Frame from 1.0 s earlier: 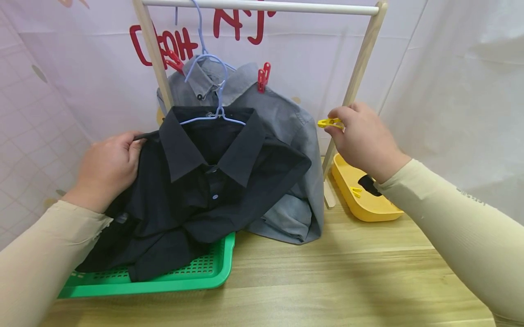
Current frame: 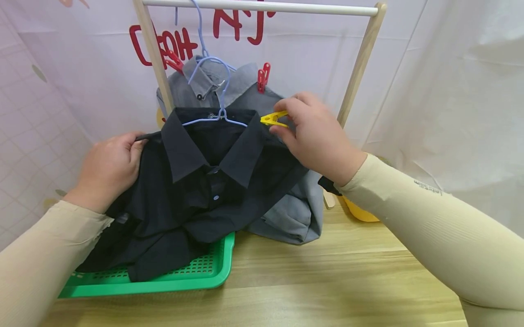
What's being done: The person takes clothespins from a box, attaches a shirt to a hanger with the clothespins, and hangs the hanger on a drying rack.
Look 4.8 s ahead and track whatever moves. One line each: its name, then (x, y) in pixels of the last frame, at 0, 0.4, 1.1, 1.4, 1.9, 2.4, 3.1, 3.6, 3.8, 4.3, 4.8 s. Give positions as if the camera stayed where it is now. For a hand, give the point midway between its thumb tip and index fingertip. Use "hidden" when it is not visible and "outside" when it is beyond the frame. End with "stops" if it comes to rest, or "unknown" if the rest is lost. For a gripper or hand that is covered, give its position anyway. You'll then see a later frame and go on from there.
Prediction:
light blue hanger: (223, 114) (224, 114) (233, 90) (236, 93) (232, 117) (233, 119) (234, 120) (234, 120) (233, 119) (232, 119) (229, 117)
yellow clothespin: (273, 119) (256, 121) (208, 130) (184, 135) (162, 134) (163, 141) hidden hidden hidden hidden (157, 139)
right hand: (274, 122) (256, 123) (208, 134) (185, 141) (165, 135) (163, 137) (159, 140) (158, 137) (157, 136) (154, 130) (157, 134)

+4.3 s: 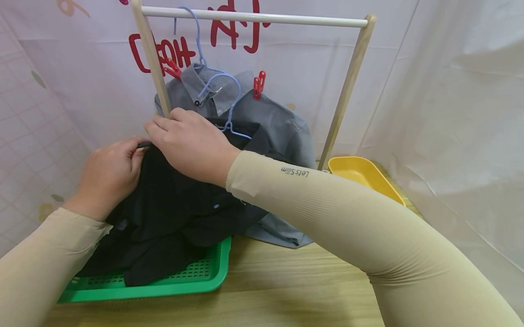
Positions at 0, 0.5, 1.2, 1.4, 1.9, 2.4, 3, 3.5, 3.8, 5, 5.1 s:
light blue hanger: (228, 124) (225, 122) (227, 97) (225, 96) (218, 121) stops
right hand: (152, 134) (155, 138) (198, 133) (218, 129) (285, 113) (335, 122) (353, 171) (353, 186) (356, 197) (360, 194) (360, 193)

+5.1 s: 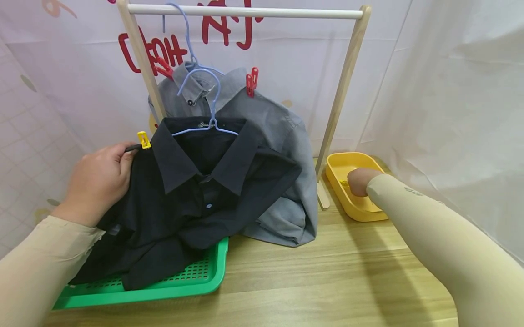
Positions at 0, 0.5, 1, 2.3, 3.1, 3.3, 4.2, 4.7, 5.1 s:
light blue hanger: (213, 122) (212, 122) (213, 122) (215, 123) (217, 125) (219, 127) (216, 126) (223, 131) (215, 127)
yellow clothespin: (345, 183) (343, 169) (340, 153) (306, 131) (278, 150) (276, 155) (270, 147) (269, 154) (269, 146)
right hand: (359, 189) (352, 177) (352, 161) (323, 137) (299, 149) (297, 152) (281, 150) (285, 155) (272, 146)

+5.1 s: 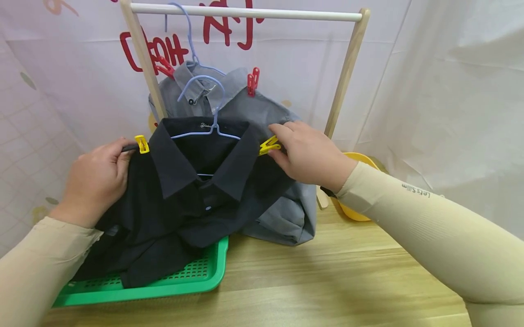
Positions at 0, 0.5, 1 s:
light blue hanger: (215, 126) (207, 123) (205, 119)
yellow clothespin: (142, 144) (132, 143) (130, 142)
left hand: (132, 146) (122, 146) (120, 146)
right hand: (272, 145) (272, 158) (278, 144)

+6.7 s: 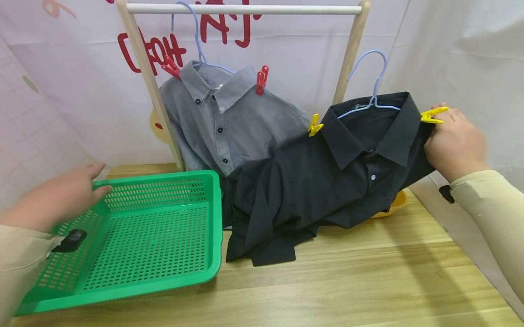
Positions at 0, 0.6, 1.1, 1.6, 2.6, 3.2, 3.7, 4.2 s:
black shirt: (339, 180) (337, 180) (333, 179) (313, 169) (302, 162) (293, 155) (295, 147) (297, 139)
light blue hanger: (373, 100) (371, 100) (367, 100) (340, 84) (320, 72) (303, 57) (302, 46) (304, 33)
yellow clothespin: (314, 125) (313, 126) (306, 127) (275, 112) (259, 98) (241, 82) (243, 71) (245, 63)
yellow clothespin: (433, 115) (431, 116) (428, 116) (404, 101) (383, 88) (367, 76) (366, 62) (368, 43)
left hand: (105, 176) (191, 142) unknown
right hand: (441, 114) (439, 116) (434, 114) (412, 104) (395, 95) (382, 83) (386, 78) (391, 65)

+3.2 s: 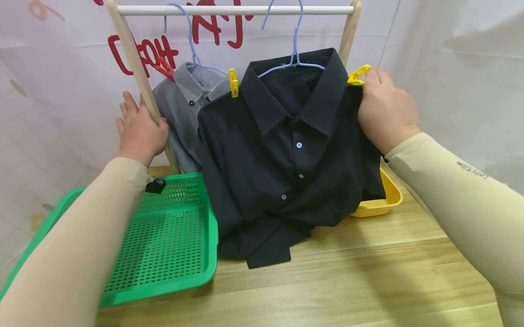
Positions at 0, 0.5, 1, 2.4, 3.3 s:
black shirt: (288, 154) (290, 147) (292, 139) (281, 147) (278, 151)
light blue hanger: (296, 57) (295, 47) (296, 34) (287, 44) (289, 50)
yellow clothespin: (234, 84) (236, 73) (238, 64) (230, 63) (231, 66)
yellow clothespin: (359, 76) (357, 62) (359, 44) (345, 65) (346, 74)
right hand: (373, 83) (377, 78) (382, 66) (360, 85) (355, 93)

